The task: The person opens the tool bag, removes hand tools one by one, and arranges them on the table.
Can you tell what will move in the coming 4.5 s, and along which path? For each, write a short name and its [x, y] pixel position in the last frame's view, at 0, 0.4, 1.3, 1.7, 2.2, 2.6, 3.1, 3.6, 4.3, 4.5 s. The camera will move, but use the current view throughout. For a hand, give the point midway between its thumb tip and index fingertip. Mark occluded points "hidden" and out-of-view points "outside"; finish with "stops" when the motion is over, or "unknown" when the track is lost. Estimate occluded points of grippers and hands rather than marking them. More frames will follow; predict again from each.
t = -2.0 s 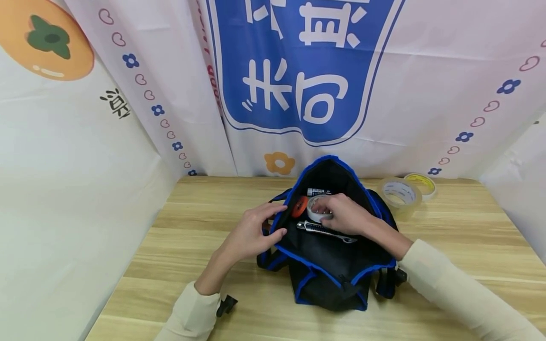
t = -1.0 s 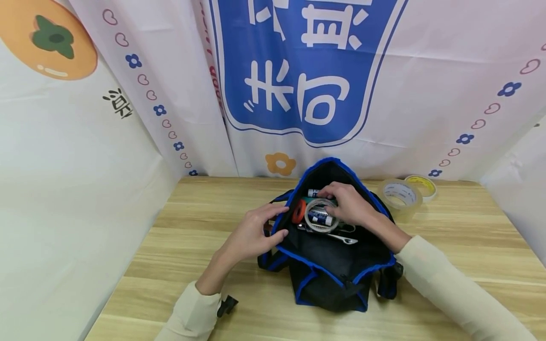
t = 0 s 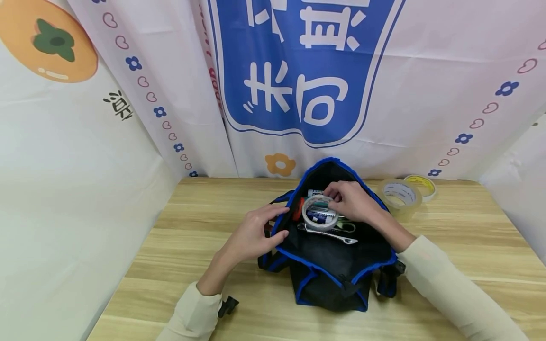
white tape roll: [321, 212] [327, 204] [372, 191] [394, 194] [426, 199] [443, 207] [445, 213] [437, 216] stops
right hand: [320, 200] [329, 193] [377, 183] [398, 187] [431, 194] [449, 200] [453, 206] [445, 209] [416, 191] [405, 187]

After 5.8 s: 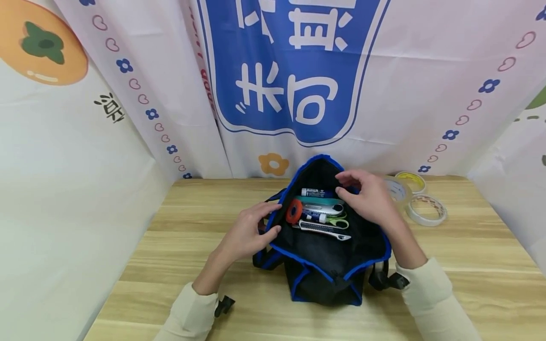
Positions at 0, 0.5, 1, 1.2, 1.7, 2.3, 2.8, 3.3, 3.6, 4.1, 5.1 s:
red tape roll: [294, 211] [294, 211] [294, 211] [294, 211] [296, 210] [297, 211] [299, 210] [315, 204] [333, 200] [385, 182] [447, 181]
right hand: [329, 184] [315, 188] [300, 196] [294, 204] [293, 210] [291, 204] [294, 204] [312, 198] [330, 192] [384, 178] [444, 178]

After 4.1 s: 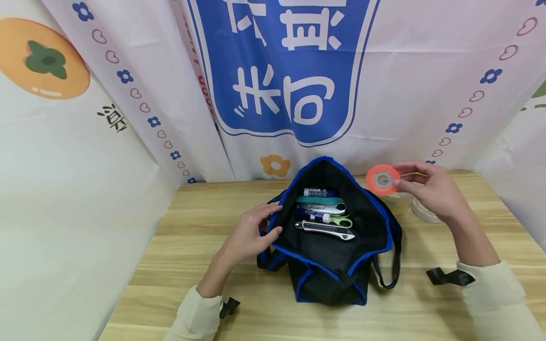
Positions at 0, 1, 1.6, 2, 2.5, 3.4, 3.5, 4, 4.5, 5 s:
red tape roll: [383, 180] [448, 177] [458, 182] [458, 187] [452, 187] [447, 191] stops
right hand: [385, 176] [448, 173] [459, 182] [459, 184] [452, 186] [433, 176] [423, 175] [386, 176] [358, 183] [331, 198]

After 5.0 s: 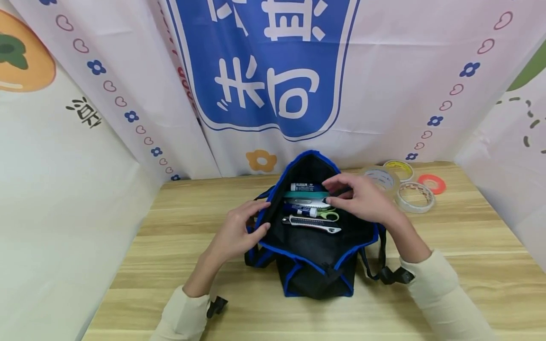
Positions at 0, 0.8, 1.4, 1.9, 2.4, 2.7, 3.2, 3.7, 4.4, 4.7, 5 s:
black and silver utility knife: [312, 224] [312, 224] [311, 223] [312, 224] [322, 203] [338, 194] [375, 189] [396, 204] [401, 225] [399, 235] [399, 238]
right hand: [317, 193] [306, 215] [307, 225] [310, 228] [321, 210] [337, 201] [373, 196] [393, 210] [399, 230] [397, 238] [396, 242]

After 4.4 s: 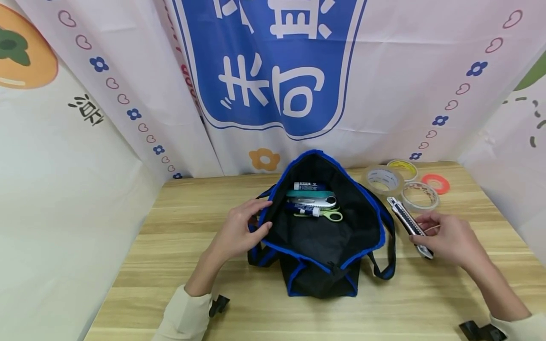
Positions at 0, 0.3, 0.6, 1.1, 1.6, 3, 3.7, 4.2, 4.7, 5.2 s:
black and silver utility knife: [410, 225] [409, 236] [409, 239] stops
blue and white glue stick: [303, 210] [303, 210] [303, 210] [303, 210] [303, 210] [303, 210] [303, 210] [302, 210] [305, 209] [331, 193]
right hand: [404, 230] [401, 238] [400, 242] [396, 227] [375, 204] [308, 193] [296, 204] [296, 209] [300, 208] [330, 195]

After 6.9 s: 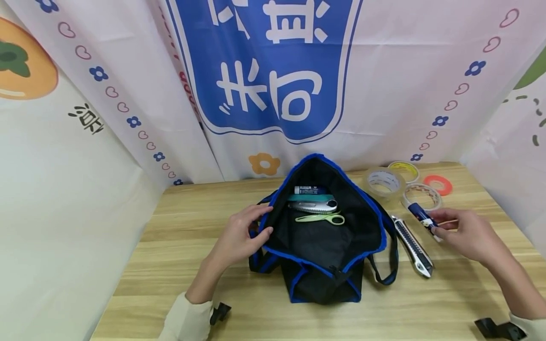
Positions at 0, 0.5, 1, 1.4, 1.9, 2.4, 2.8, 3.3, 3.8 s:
blue and white glue stick: [426, 221] [419, 228] [419, 232] stops
right hand: [420, 223] [417, 230] [414, 232] [405, 213] [363, 188] [331, 186] [317, 192] [306, 199] [302, 207]

